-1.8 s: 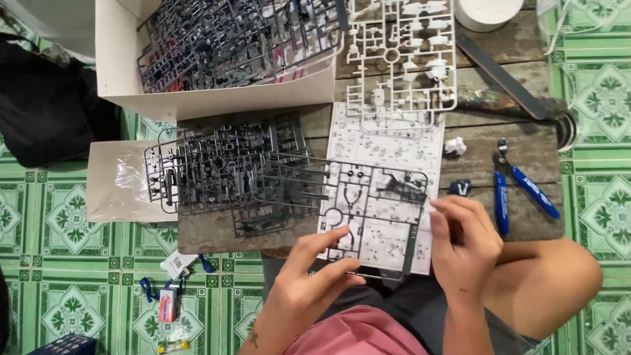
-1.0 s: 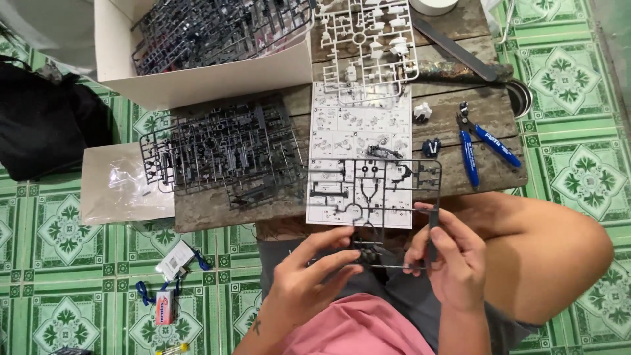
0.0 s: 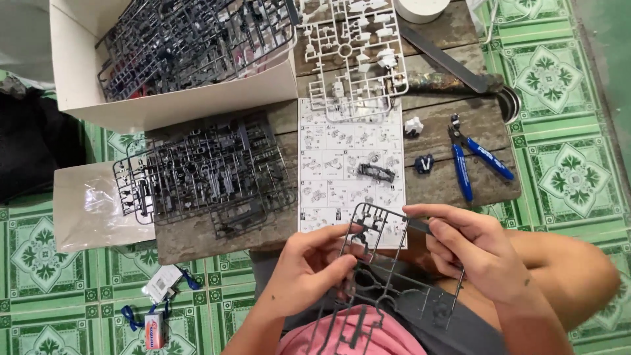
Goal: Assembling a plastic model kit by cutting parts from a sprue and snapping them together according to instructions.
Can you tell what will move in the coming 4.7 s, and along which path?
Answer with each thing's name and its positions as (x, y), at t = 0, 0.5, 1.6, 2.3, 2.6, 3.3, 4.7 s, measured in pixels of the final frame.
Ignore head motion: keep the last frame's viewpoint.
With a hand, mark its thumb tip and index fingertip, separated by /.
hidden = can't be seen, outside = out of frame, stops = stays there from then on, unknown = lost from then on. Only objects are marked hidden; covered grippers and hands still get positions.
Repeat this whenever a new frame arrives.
dark gray mostly empty sprue: (385, 291) (386, 249) (370, 251) (361, 239) (360, 237) (356, 230) (355, 226)
left hand: (352, 257)/(362, 230) (357, 231)/(356, 192) (351, 222)/(356, 223) (337, 210)/(343, 224) (334, 211)/(338, 223) (331, 205)/(337, 218) (324, 196)/(335, 204)
right hand: (434, 225)/(407, 207) (432, 190)/(407, 176) (413, 238)/(401, 222) (444, 174)/(458, 139) (447, 173)/(459, 142) (451, 171)/(460, 144) (451, 164)/(458, 141)

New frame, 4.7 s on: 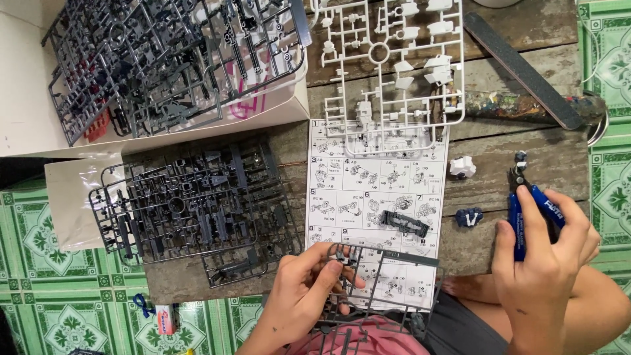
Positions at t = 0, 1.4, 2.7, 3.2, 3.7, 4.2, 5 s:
dark gray mostly empty sprue: (375, 304) (383, 298) (371, 317) (371, 318) (371, 316) (372, 314) (386, 292)
blue-handled nippers: (527, 203) (527, 203) (430, 305) (426, 299) (422, 299) (417, 294) (406, 315)
left hand: (339, 261)/(351, 263) (341, 276)/(349, 259) (369, 276)/(368, 287) (372, 279)/(376, 285) (372, 277)/(364, 290) (370, 273)/(371, 276) (361, 267)/(360, 264)
right hand: (505, 219)/(520, 190) (495, 261)/(500, 240) (436, 324)/(422, 293) (415, 312)/(439, 327) (416, 314)/(425, 315) (416, 314)/(427, 300) outside/(413, 307)

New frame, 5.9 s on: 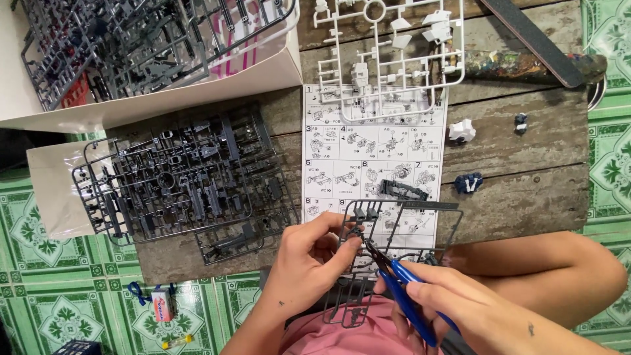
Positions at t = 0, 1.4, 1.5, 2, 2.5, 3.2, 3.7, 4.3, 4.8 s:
dark gray mostly empty sprue: (386, 258) (390, 250) (391, 250) (400, 227) (414, 208) (411, 211) (409, 209) (405, 208) (393, 195)
blue-handled nippers: (402, 282) (395, 270) (397, 269) (419, 307) (392, 297) (383, 296) (381, 294) (379, 290) (378, 289)
left hand: (358, 240)/(351, 241) (360, 244)/(356, 232) (355, 243)/(353, 231) (347, 231)/(359, 219) (346, 236)/(353, 215) (343, 240)/(359, 235) (342, 243)/(355, 238) (341, 243)/(354, 237) (338, 243)/(344, 230)
right hand: (448, 352)/(407, 287) (416, 327)/(400, 278) (416, 308)/(401, 275) (447, 297)/(415, 283) (406, 292)/(357, 303) (396, 295)/(351, 305) (394, 298)/(351, 302) stops

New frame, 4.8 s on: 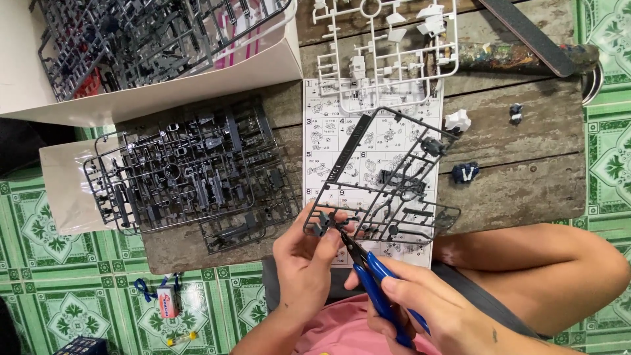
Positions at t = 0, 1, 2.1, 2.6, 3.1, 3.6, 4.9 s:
dark gray mostly empty sprue: (389, 185) (368, 200) (217, 175) stops
blue-handled nippers: (373, 272) (448, 209) (402, 236) (510, 168) stops
small gray plastic part: hidden (302, 220) (231, 208) (367, 227) (416, 227) (442, 220) (409, 225)
long dark gray model subassembly: (401, 183) (401, 183) (401, 183) (401, 183) (401, 183) (401, 183) (394, 220)
left hand: (334, 229)/(341, 218) (306, 223)/(313, 215) (233, 215)/(231, 212) (366, 232)/(359, 220) (404, 236)/(413, 229) (391, 204)/(391, 196) (389, 228)/(376, 225)
right hand: (385, 279)/(347, 287) (422, 245)/(399, 222) (426, 263)/(372, 201) (567, 165)/(557, 148) (420, 231)/(418, 220) (436, 226)/(442, 204) (412, 231)/(421, 231)

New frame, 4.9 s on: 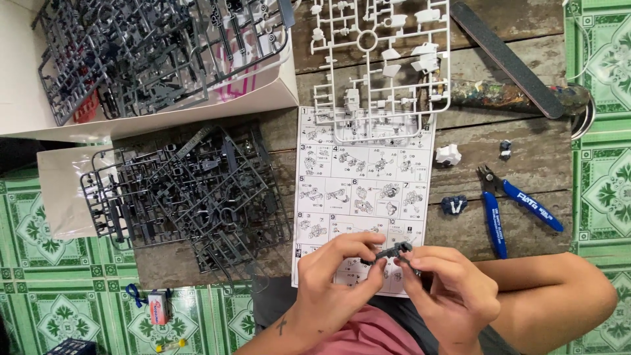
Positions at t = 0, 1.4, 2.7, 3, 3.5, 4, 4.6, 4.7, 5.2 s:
small gray plastic part: (402, 256) (380, 243) (389, 245) (382, 247) (379, 250) (383, 253) (384, 270) (386, 274) hidden
long dark gray model subassembly: (387, 253) (356, 241) (361, 236) (365, 237) (368, 243) (377, 247) (374, 266) (377, 270) (385, 276)
left hand: (383, 261)/(370, 259) (354, 257)/(350, 235) (366, 265)/(352, 237) (368, 268)/(354, 243) (370, 270)/(360, 251) (378, 278)/(368, 263) (373, 270)/(370, 263) (376, 273)/(374, 267) (382, 278)/(383, 270)
right hand: (406, 263)/(414, 263) (382, 252)/(388, 247) (383, 245)/(392, 239) (382, 248)/(389, 248) (382, 256)/(388, 253) (388, 263)/(391, 257) (384, 292)/(393, 281) (388, 296)/(395, 285) (413, 328)/(396, 296)

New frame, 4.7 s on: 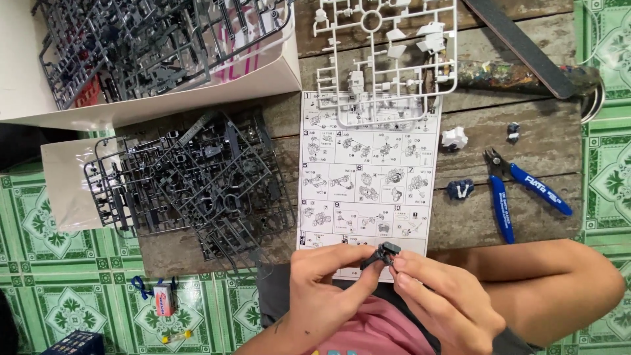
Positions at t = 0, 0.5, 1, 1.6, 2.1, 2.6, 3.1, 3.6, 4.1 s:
small gray plastic part: (390, 259) hidden hidden hidden hidden (385, 242) (370, 232) (366, 231) (364, 228)
long dark gray model subassembly: (381, 255) (389, 260) (384, 262) (375, 249) (382, 242) (378, 231) (357, 225) (357, 220) (354, 220)
white model subassembly: (454, 138) (454, 138) (454, 138) (454, 138) (454, 138) (454, 138) (452, 138) (476, 127) (461, 138)
left hand: (380, 259)/(378, 253) (386, 264)/(386, 256) (383, 278)/(379, 257) (369, 266)/(371, 242) (377, 258)/(378, 239) (379, 256)/(374, 228) (359, 243)/(358, 219) (357, 231)/(356, 214) (357, 230)/(353, 218)
right hand: (392, 282)/(399, 271) (418, 312)/(400, 280) (392, 282)/(399, 272) (377, 272)/(384, 256) (387, 250)/(389, 248) (388, 244)/(401, 241) (455, 148)/(450, 124) (474, 134)/(480, 115) (450, 199)/(456, 174)

